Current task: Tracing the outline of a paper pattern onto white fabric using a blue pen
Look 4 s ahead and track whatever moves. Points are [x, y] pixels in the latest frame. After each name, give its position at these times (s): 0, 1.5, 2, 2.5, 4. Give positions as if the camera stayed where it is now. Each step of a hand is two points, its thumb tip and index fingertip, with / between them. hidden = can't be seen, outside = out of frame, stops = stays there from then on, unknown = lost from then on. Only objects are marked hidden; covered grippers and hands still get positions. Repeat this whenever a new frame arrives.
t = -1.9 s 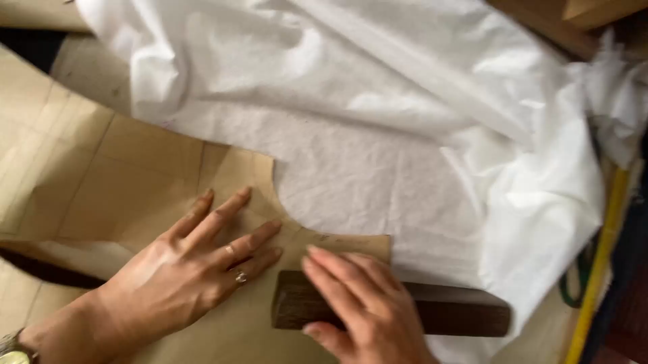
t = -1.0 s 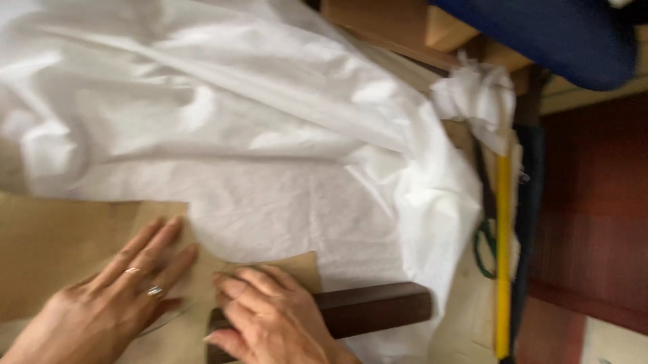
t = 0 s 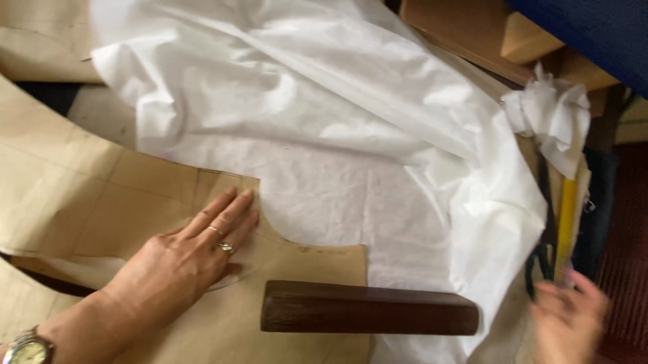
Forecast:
dark blue pen with silver trim: [567, 280] [247, 170] [245, 168] [243, 168] [256, 171]
left hand: [236, 266]/[256, 211] [227, 246]/[245, 207] [226, 245]/[243, 208] [226, 242]/[244, 208] [221, 245]/[241, 214]
right hand: [530, 299]/[575, 275] [229, 169]/[222, 166] [227, 169]/[221, 164] [225, 166]/[217, 165] [236, 167]/[233, 173]

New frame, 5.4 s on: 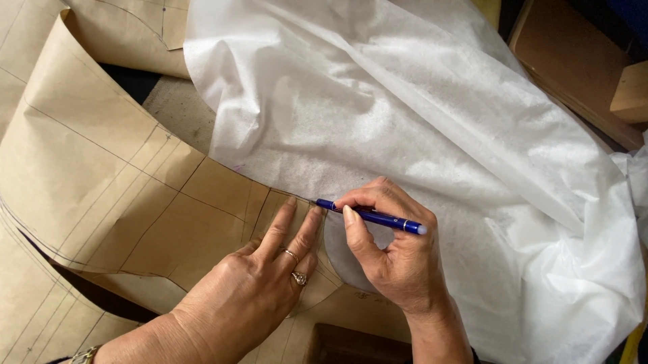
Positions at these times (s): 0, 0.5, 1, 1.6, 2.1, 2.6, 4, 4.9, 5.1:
dark blue pen with silver trim: [370, 215] [379, 215] [383, 216] [376, 216] [383, 216] [377, 215] [394, 277] [416, 240] [398, 230]
left hand: [287, 280]/[312, 252] [285, 279]/[313, 249] [282, 282]/[313, 259] [284, 286]/[315, 258] [280, 281]/[315, 254] [281, 279]/[320, 248] [281, 275]/[322, 240] stops
right hand: [349, 209]/[337, 210] [357, 209]/[348, 212] [362, 210]/[352, 213] [355, 208]/[346, 211] [362, 209]/[352, 212] [353, 204]/[348, 210] [372, 276]/[361, 272] [404, 235]/[393, 232] [385, 228]/[374, 221]

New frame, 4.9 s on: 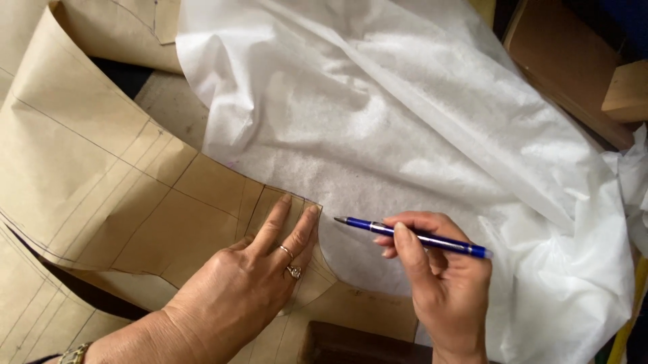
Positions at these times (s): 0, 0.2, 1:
dark blue pen with silver trim: [411, 236] [394, 225] [395, 236]
right hand: [399, 230]/[388, 227] [381, 223]/[369, 217] [382, 231]/[370, 224]

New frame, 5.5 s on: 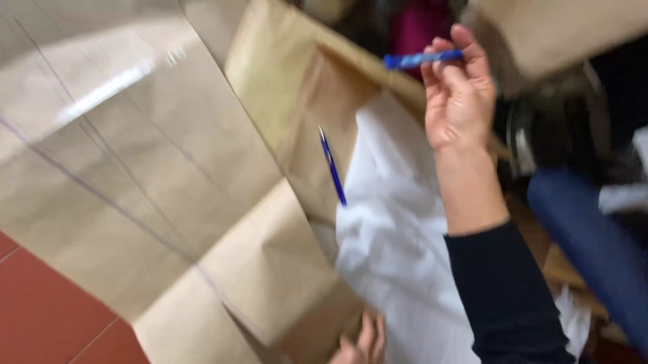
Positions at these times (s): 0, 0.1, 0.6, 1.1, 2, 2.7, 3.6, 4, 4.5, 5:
light blue ballpoint pen with clip: [425, 59] [452, 108] outside [458, 349] [442, 340] stops
left hand: [363, 345]/[380, 324] [366, 353]/[381, 327] outside/[382, 335] outside/[375, 336] [349, 359]/[373, 337] stops
right hand: [437, 63]/[460, 33] [459, 123]/[482, 93] [492, 361]/[473, 342] [438, 347]/[426, 335] [426, 337]/[421, 331] stops

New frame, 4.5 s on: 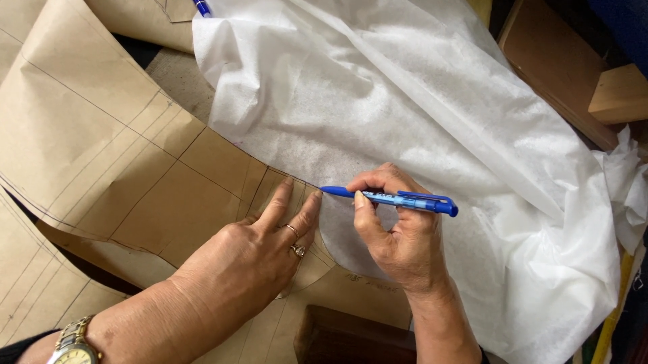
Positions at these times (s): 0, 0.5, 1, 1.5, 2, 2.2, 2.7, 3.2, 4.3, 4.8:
light blue ballpoint pen with clip: [389, 199] [389, 200] [392, 200] [397, 201] [390, 202] [391, 201] [391, 201] [393, 199] [414, 203] [390, 247]
left hand: [273, 255]/[310, 227] [274, 254]/[310, 224] [274, 256]/[310, 229] [273, 252]/[307, 224] [272, 251]/[312, 219] [270, 252]/[303, 227] [273, 252]/[307, 223] [272, 257]/[294, 238] [269, 253]/[314, 222] [285, 273]/[316, 226]
right hand: [361, 195]/[351, 192] [361, 196]/[350, 193] [362, 196]/[354, 193] [367, 199]/[358, 199] [359, 202]/[351, 202] [360, 201]/[352, 199] [361, 201]/[351, 201] [364, 199]/[353, 197] [375, 204]/[368, 198] [365, 236]/[357, 226]

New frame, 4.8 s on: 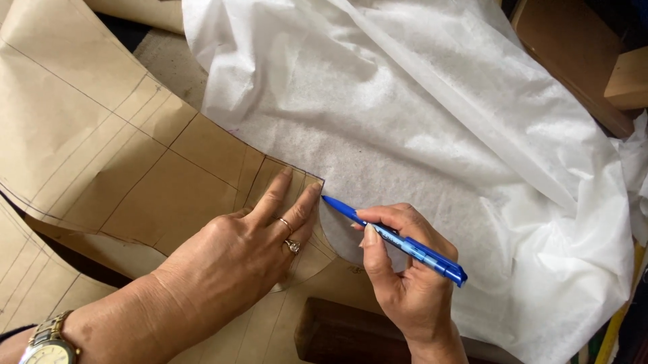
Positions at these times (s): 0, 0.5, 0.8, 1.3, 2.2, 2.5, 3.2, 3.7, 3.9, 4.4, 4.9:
light blue ballpoint pen with clip: [395, 239] [393, 237] [394, 236] [394, 240] [394, 242] [395, 244] [395, 246] [397, 249] [398, 249] [414, 264] [403, 263]
left hand: [286, 265]/[317, 216] [289, 265]/[318, 214] [287, 262]/[318, 216] [283, 271]/[314, 219] [286, 271]/[312, 230] [286, 269]/[310, 232] [273, 260]/[315, 237] [276, 267]/[319, 243] [274, 269]/[323, 245] [275, 270]/[324, 246] [273, 270]/[328, 247]
right hand: [368, 228]/[360, 216] [368, 224]/[359, 215] [369, 226]/[360, 216] [369, 229]/[358, 222] [370, 234]/[358, 226] [370, 236]/[358, 230] [369, 238]/[360, 233] [369, 241]/[357, 238] [369, 241]/[358, 237] [381, 252]/[371, 251] [378, 253]/[367, 245]

